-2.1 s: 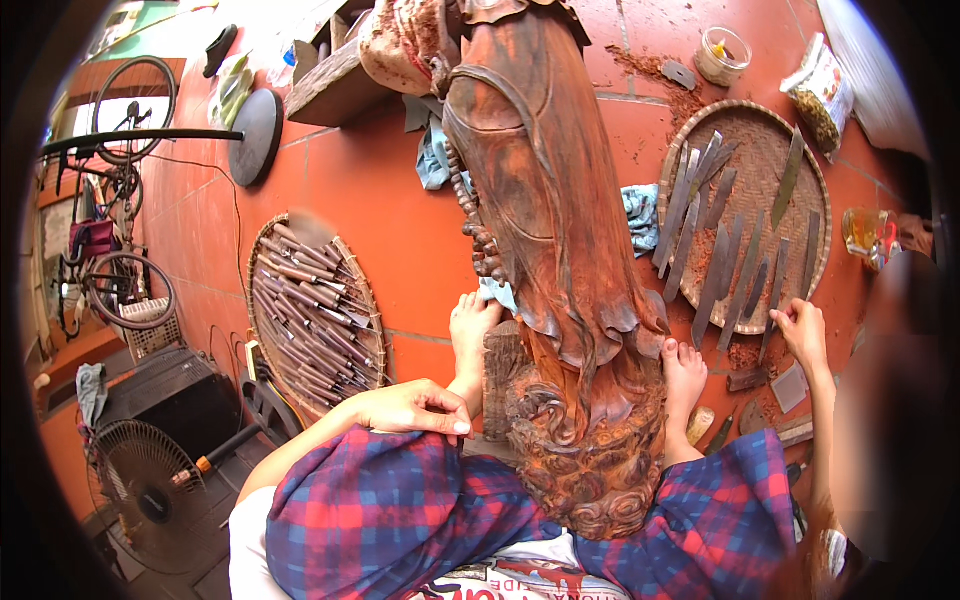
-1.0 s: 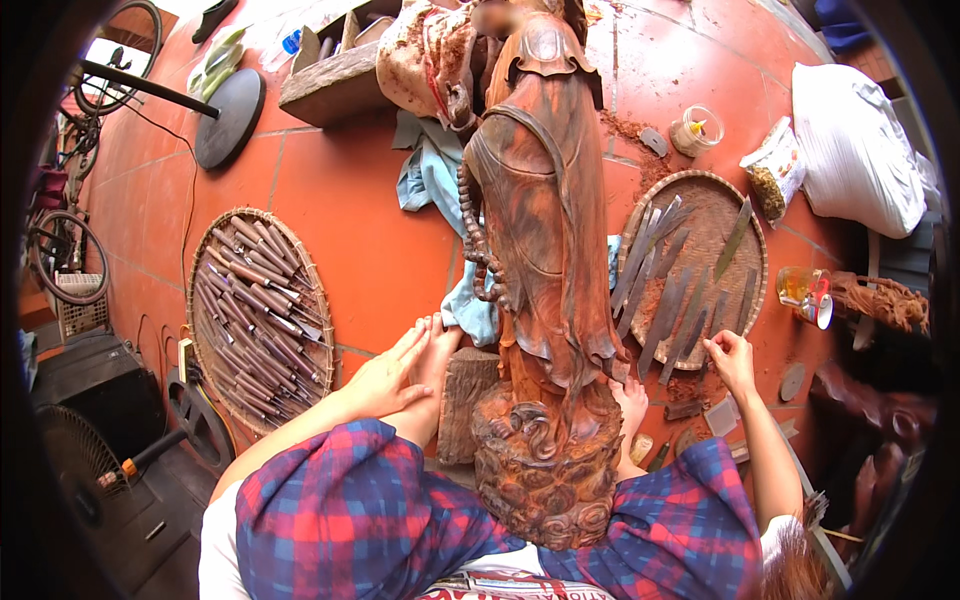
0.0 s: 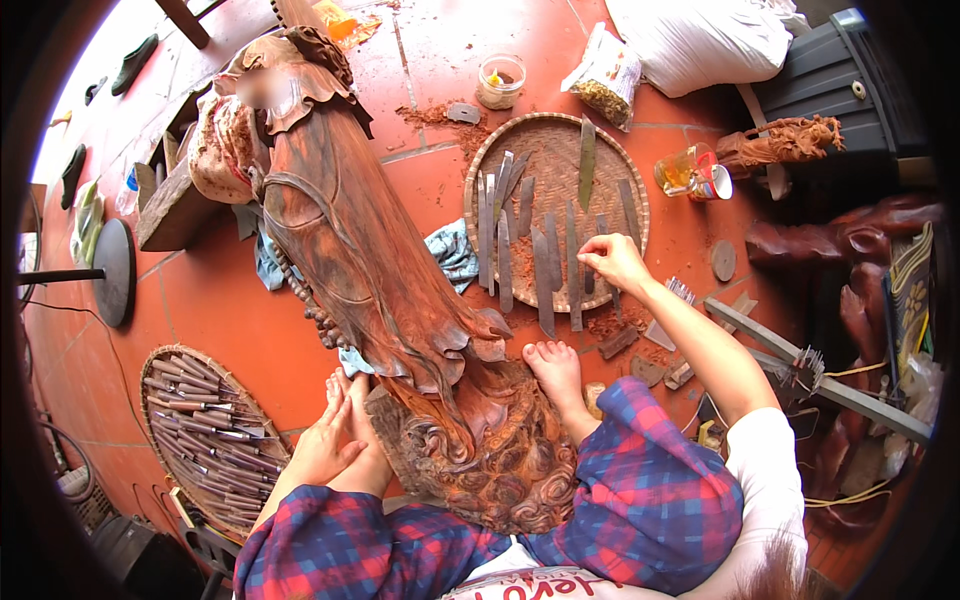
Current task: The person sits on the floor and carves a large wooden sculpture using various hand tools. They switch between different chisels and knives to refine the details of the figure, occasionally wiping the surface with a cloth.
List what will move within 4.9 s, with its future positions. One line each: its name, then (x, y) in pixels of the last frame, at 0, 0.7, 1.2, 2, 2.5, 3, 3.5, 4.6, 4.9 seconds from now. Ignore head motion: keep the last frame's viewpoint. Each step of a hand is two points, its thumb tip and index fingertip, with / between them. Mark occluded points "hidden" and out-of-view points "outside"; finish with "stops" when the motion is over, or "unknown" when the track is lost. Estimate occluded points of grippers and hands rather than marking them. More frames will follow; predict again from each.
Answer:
wide round-ended steel scraper blade: (552, 250) (569, 233) (406, 131) (403, 215) (408, 230) (396, 237) (388, 235) (391, 236) (393, 221)
left hand: (361, 447)/(345, 395) (368, 443)/(354, 401) (399, 373)/(389, 266) (409, 334)/(358, 220) (412, 354)/(358, 230) (410, 351)/(352, 233) (408, 351)/(347, 232) (414, 354)/(356, 232) (419, 358)/(369, 235)
right hand: (580, 256)/(580, 256) (565, 227)/(570, 222) (467, 60)/(431, 132) (378, 220)/(408, 207) (380, 228)/(411, 219) (375, 235)/(402, 227) (370, 230)/(397, 221) (372, 228)/(400, 216) (379, 224)/(409, 213)

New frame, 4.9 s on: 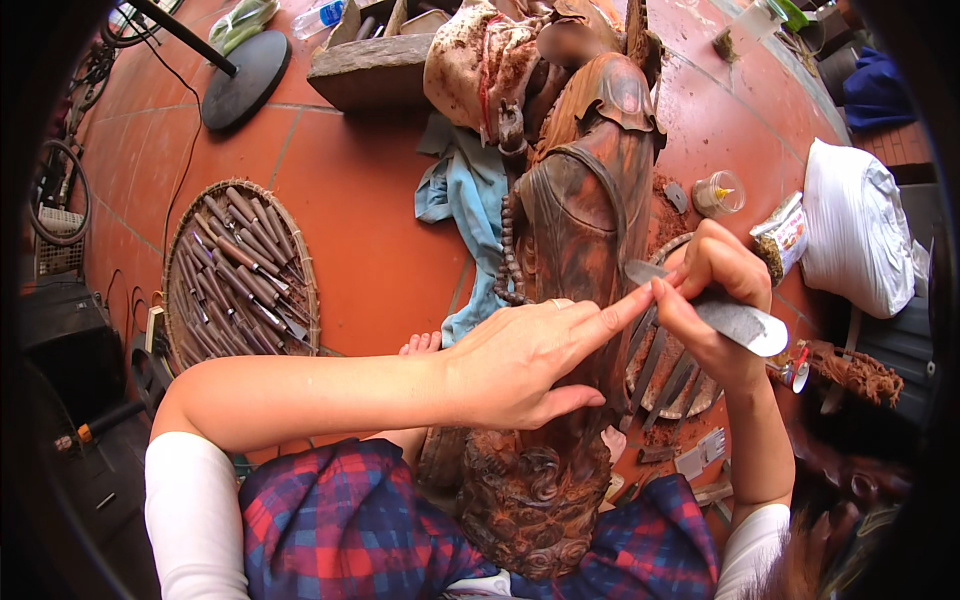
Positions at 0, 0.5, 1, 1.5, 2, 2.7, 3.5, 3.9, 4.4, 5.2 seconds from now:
wide round-ended steel scraper blade: (705, 307) (703, 314) (693, 311) (695, 304) (698, 297) (704, 299) (704, 301) (694, 305) (702, 284) (695, 292)
left hand: (591, 399)/(643, 283) (595, 407)/(654, 287) (591, 397)/(643, 279) (592, 395)/(643, 271) (593, 395)/(642, 265) (595, 404)/(641, 273) (597, 401)/(641, 266) (595, 400)/(638, 266) (600, 387)/(643, 247) (591, 393)/(639, 261)
right hand: (658, 281)/(694, 297) (654, 289)/(690, 302) (648, 283)/(685, 299) (650, 273)/(684, 291) (652, 267)/(688, 289) (651, 267)/(689, 286) (651, 267)/(686, 286) (649, 269)/(681, 290) (655, 250)/(685, 270) (654, 260)/(673, 285)

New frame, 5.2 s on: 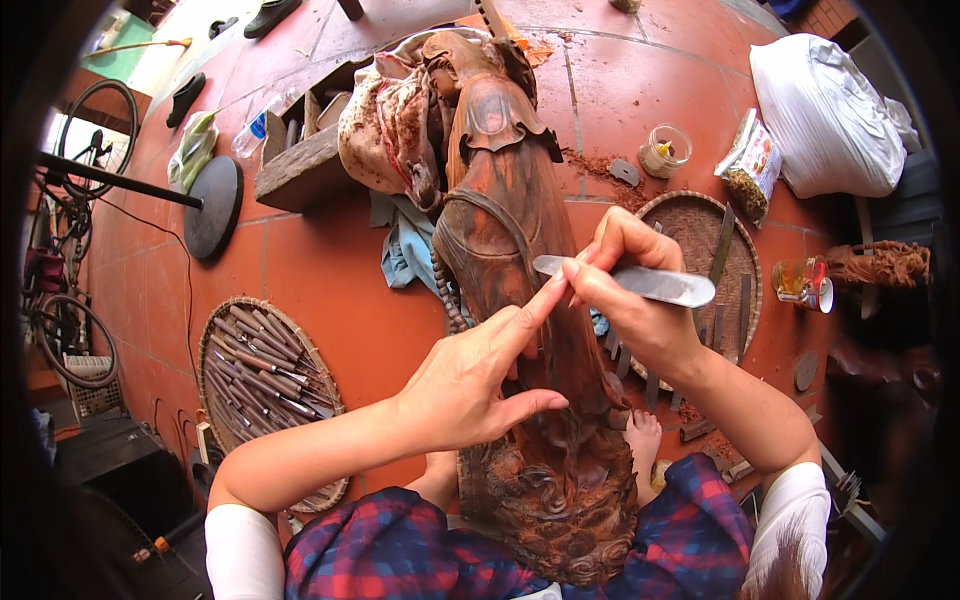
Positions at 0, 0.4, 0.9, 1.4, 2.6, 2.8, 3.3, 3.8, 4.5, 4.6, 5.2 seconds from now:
wide round-ended steel scraper blade: (624, 279) (716, 258) (702, 259) (637, 286) (630, 281) (616, 259) (624, 279) (626, 294) (628, 286) (627, 311) (640, 317)
left hand: (557, 407)/(554, 271) (486, 455)/(509, 387) (462, 431)/(483, 399) (538, 419)/(547, 310) (569, 391)/(573, 279) (567, 371)/(566, 253) (563, 399)/(579, 279) (559, 410)/(576, 295) (566, 409)/(575, 287) (559, 416)/(575, 301) (564, 423)/(589, 316)
right hand: (568, 266)/(598, 281) (691, 255)/(692, 236) (677, 244)/(666, 244) (592, 293)/(601, 278) (605, 287)/(627, 282) (587, 252)/(620, 257) (601, 269)/(635, 280) (597, 286)/(633, 293) (588, 275)/(627, 288) (587, 299)/(626, 307) (599, 310)/(636, 320)

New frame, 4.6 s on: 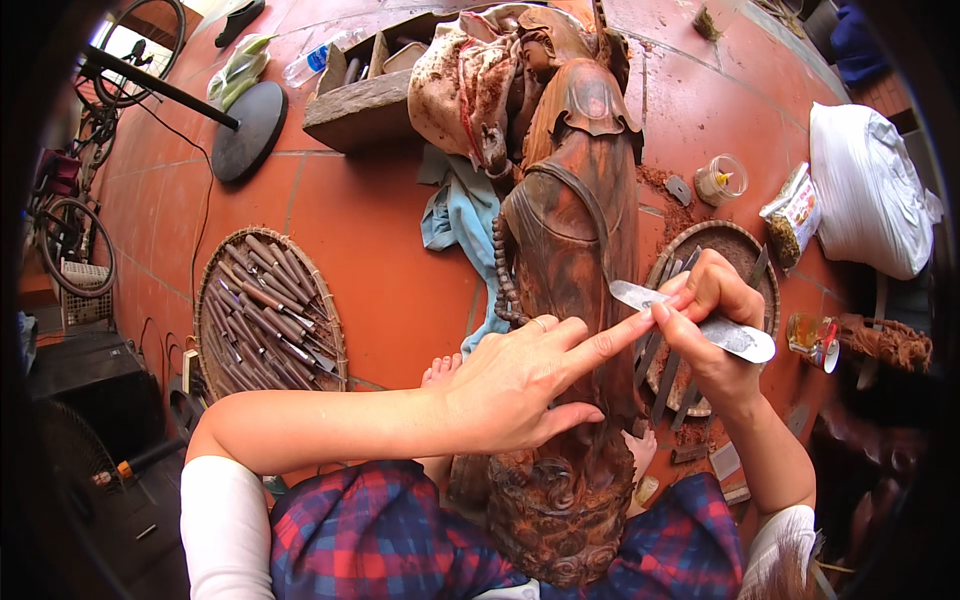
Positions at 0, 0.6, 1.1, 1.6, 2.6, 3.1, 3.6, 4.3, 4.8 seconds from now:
wide round-ended steel scraper blade: (691, 321) (698, 329) (631, 484) (553, 381) (560, 371) (553, 406) (542, 360) (539, 375) (536, 425)
left hand: (596, 412)/(647, 300) (600, 419)/(656, 318) (574, 443)/(607, 406) (570, 348)/(577, 317) (577, 331)/(587, 299) (575, 364)/(589, 339) (570, 321)/(577, 289) (572, 340)/(584, 307) (565, 380)/(579, 356)
right hand: (656, 301)/(691, 317) (663, 314)/(694, 333) (570, 493)/(600, 464) (487, 479)/(525, 433) (485, 438)/(535, 410) (484, 470)/(536, 446) (469, 431)/(516, 404) (465, 434)/(521, 411) (480, 492)/(527, 467)

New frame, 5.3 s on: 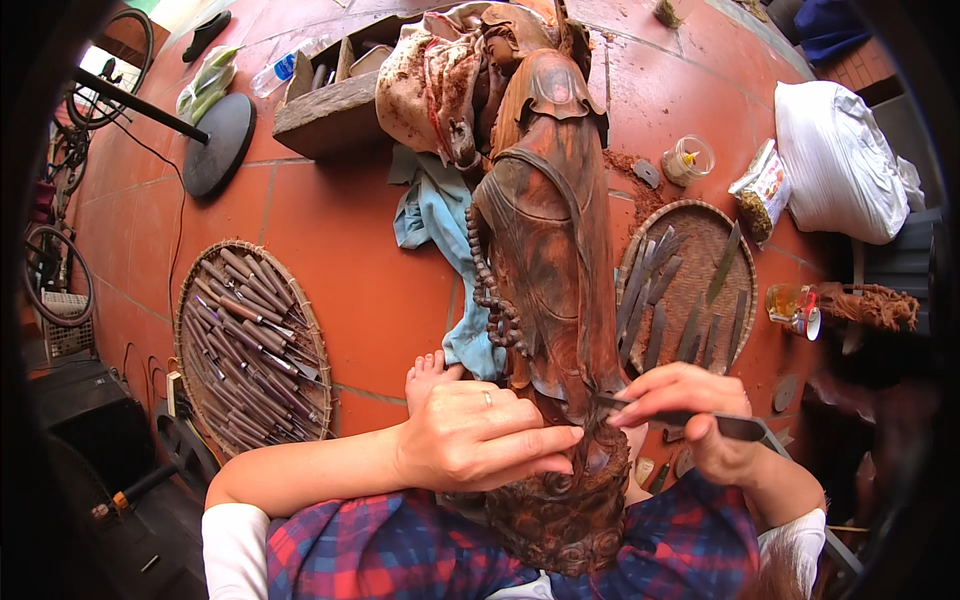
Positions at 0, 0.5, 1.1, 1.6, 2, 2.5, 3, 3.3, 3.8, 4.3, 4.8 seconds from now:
wide round-ended steel scraper blade: (682, 417) (748, 295) (676, 303) hidden hidden hidden (655, 320) hidden hidden hidden hidden
narrow dark pointed steel blade: hidden hidden hidden hidden (635, 293) (643, 282) (761, 290) (720, 292) (706, 283) (701, 279) (707, 255)
left hand: (559, 462)/(565, 432) (517, 504)/(513, 491) (517, 494)/(525, 485) (532, 496)/(530, 485) (535, 494)/(535, 483) (541, 494)/(544, 484) (579, 508)/(587, 488) (655, 525)/(701, 513) (662, 512)/(719, 461) (668, 500)/(726, 438) (674, 473)/(730, 403)
right hand: (662, 437)/(632, 413) (729, 308)/(730, 307) (674, 303)/(691, 298) (621, 291)/(634, 293) (632, 281)/(643, 289) (632, 294)/(639, 304) (771, 242)/(734, 286) (651, 333)/(648, 318) (615, 331)/(621, 324) (605, 327)/(625, 326) (615, 302)/(633, 300)

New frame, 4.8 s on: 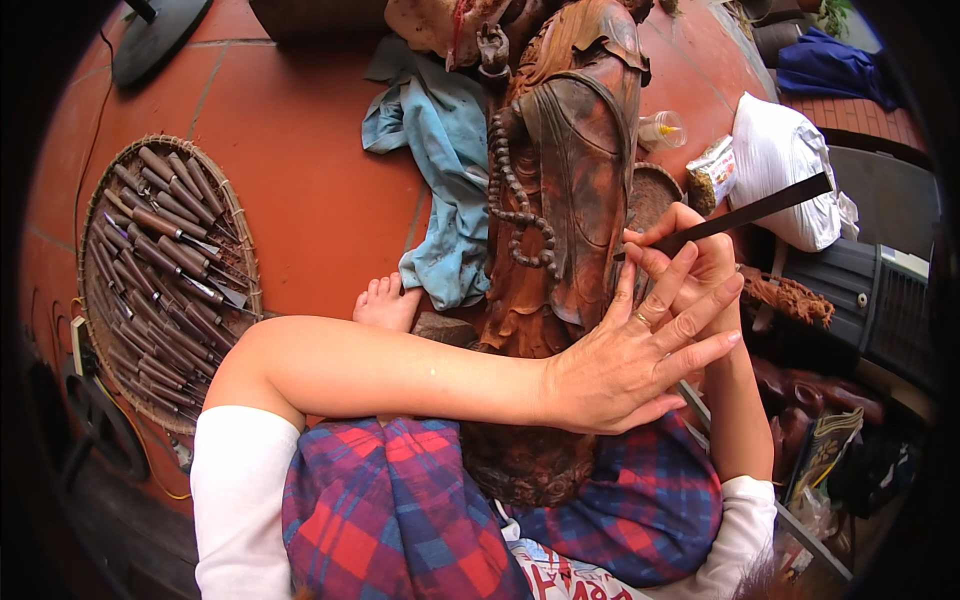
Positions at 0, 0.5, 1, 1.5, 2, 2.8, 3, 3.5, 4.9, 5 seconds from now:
narrow dark pointed steel blade: (725, 222) (715, 226) (714, 233) (741, 287) (728, 229) (729, 201) (728, 206) (722, 218) (727, 216) (731, 209)
left hand: (670, 402)/(734, 341) (664, 416)/(729, 356) (659, 427)/(728, 366) (642, 428)/(720, 392) (667, 394)/(739, 338) (673, 382)/(743, 329) (669, 391)/(738, 335) (677, 400)/(741, 341) (666, 398)/(733, 342) (670, 388)/(736, 331)
right hand: (632, 242)/(649, 244) (626, 258)/(640, 255) (626, 259)/(642, 261) (648, 251)/(667, 246) (646, 239)/(664, 242) (638, 220)/(663, 223) (640, 232)/(662, 233) (641, 238)/(659, 241) (651, 233)/(666, 229) (651, 224)/(666, 221)

